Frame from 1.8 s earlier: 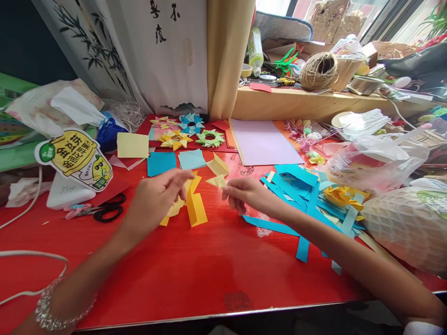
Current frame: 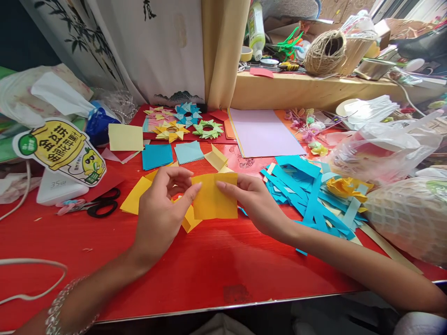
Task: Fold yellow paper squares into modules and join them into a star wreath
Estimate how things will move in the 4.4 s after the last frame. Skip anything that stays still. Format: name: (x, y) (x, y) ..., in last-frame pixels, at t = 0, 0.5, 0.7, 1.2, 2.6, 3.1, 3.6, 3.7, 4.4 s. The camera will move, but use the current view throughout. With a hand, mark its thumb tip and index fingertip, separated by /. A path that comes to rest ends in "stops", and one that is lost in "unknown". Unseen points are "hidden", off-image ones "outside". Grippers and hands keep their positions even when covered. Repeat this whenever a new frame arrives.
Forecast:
golden yellow paper square: (214, 195) (220, 198) (222, 198) (223, 200) (212, 199) (217, 190) (228, 183) (233, 180) (217, 199)
left hand: (199, 185)/(191, 177) (202, 206)/(219, 196) (203, 207)/(221, 201) (204, 211)/(220, 203) unknown
right hand: (218, 183)/(211, 188) (219, 180)/(215, 191) (218, 179)/(216, 192) (217, 186)/(221, 199) (209, 199)/(205, 202) (218, 192)/(222, 198) (222, 189)/(220, 194) (223, 188)/(222, 194) (214, 202)/(210, 203)

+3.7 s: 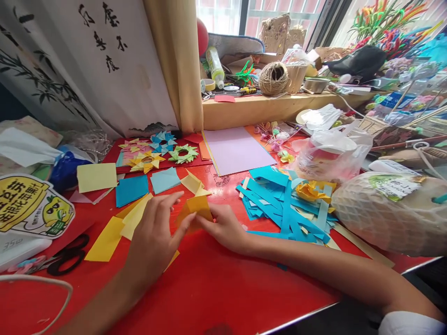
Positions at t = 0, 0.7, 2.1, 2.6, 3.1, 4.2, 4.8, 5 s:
golden yellow paper square: (195, 210) (187, 232) (177, 233) (178, 233) (184, 235) (184, 237) (187, 245) (186, 249)
left hand: (188, 219)/(184, 201) (179, 220)/(179, 235) (165, 213)/(173, 218) (176, 217)/(180, 224) (179, 217)/(181, 225) (178, 218)/(178, 225) (181, 220)/(179, 231) (181, 219)/(178, 232)
right hand: (194, 216)/(195, 222) (185, 233)/(183, 234) (194, 214)/(170, 215) (176, 224)/(178, 212) (176, 225)/(178, 225) (176, 226)/(188, 229) (177, 232)/(190, 235) (176, 236)/(190, 239)

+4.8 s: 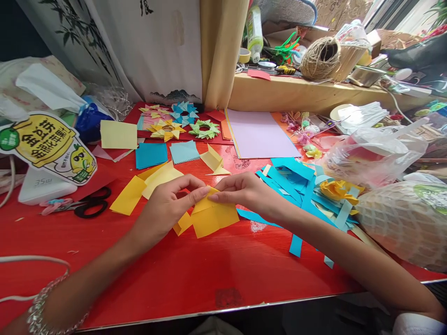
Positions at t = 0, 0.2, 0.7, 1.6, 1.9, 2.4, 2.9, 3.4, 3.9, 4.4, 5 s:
golden yellow paper square: (214, 213) (212, 217) (207, 212) (221, 193) (218, 194) (215, 198) (215, 204) (216, 206) (214, 211) (214, 173) (215, 181)
left hand: (211, 189)/(205, 199) (211, 188)/(204, 200) (206, 185)/(200, 194) (211, 187)/(206, 189) (206, 184)/(205, 188) (204, 184)/(202, 190) (208, 187)/(204, 194) (208, 188)/(205, 195) (210, 189)/(205, 198) (203, 179)/(200, 186) (214, 194)/(204, 199)
right hand: (207, 199)/(215, 205) (206, 201)/(215, 209) (206, 203)/(224, 210) (217, 181)/(217, 167) (223, 175)/(217, 172) (220, 181)/(210, 180) (213, 192)/(204, 189) (210, 195)/(204, 188) (208, 202)/(205, 196) (214, 180)/(206, 177) (213, 180)/(208, 188)

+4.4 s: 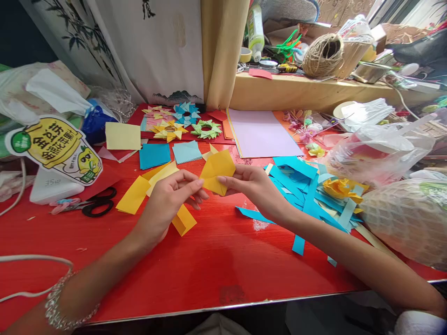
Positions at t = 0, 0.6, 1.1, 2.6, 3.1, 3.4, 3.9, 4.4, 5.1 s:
golden yellow paper square: (217, 172) (218, 180) (215, 179) (217, 192) (216, 194) (217, 197) (216, 197) (206, 189) (210, 185)
left hand: (206, 178)/(203, 185) (217, 193)/(207, 198) (215, 188)/(201, 199) (204, 179)/(207, 171) (206, 181)/(209, 180) (211, 188)/(214, 180) (205, 181)/(204, 192) (204, 177)/(203, 170) (210, 186)/(207, 181)
right hand: (217, 179)/(209, 176) (216, 179)/(212, 187) (211, 188)/(206, 189) (226, 174)/(218, 172) (222, 178)/(218, 179) (217, 183)/(212, 185) (219, 179)/(212, 187) (212, 190)/(218, 198) (219, 185)/(212, 178)

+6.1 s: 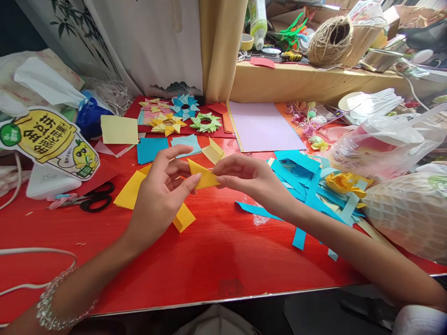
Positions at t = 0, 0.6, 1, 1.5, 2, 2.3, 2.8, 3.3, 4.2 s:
golden yellow paper square: (203, 176) (209, 192) (207, 188) (205, 188) (206, 185) (204, 192) (211, 181) (210, 173) (213, 173)
left hand: (201, 176)/(195, 148) (213, 186)/(217, 172) (211, 180)/(205, 182) (208, 177)/(202, 184) (210, 180)/(203, 188) (211, 183)/(206, 191) (211, 182)/(199, 196) (205, 176)/(204, 159) (197, 178)/(208, 176)
right hand: (220, 181)/(212, 174) (213, 180)/(212, 196) (218, 178)/(217, 185) (214, 181)/(211, 187) (214, 181)/(211, 187) (213, 186)/(211, 193) (216, 178)/(216, 186) (220, 172)/(217, 169) (220, 170)/(217, 171)

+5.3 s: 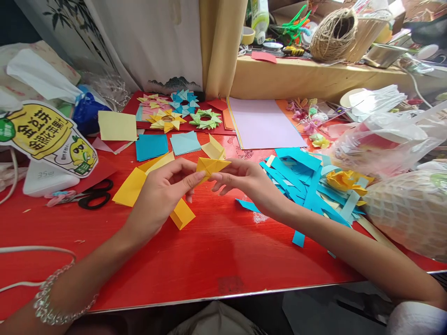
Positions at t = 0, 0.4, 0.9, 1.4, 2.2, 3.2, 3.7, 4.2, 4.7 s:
golden yellow paper square: (212, 167) (207, 182) (208, 185) (205, 192) (195, 174) (206, 184) (204, 189) (210, 187) (213, 187)
pale yellow creased paper square: (161, 163) (161, 163) (161, 163) (161, 163) (161, 163) (161, 163) (161, 163) (161, 163) (170, 168)
left hand: (206, 173)/(203, 179) (209, 177)/(204, 179) (212, 179)/(207, 186) (209, 180)/(200, 200) (208, 177)/(208, 174) (209, 177)/(207, 184) (207, 187)/(201, 197) (208, 182)/(207, 186) (163, 158)/(165, 156)
right hand: (212, 175)/(213, 175) (210, 183)/(212, 191) (209, 188)/(211, 200) (207, 205)/(199, 208) (210, 186)/(204, 175) (205, 194)/(212, 202) (204, 199)/(214, 208) (209, 192)/(216, 202) (219, 164)/(229, 184)

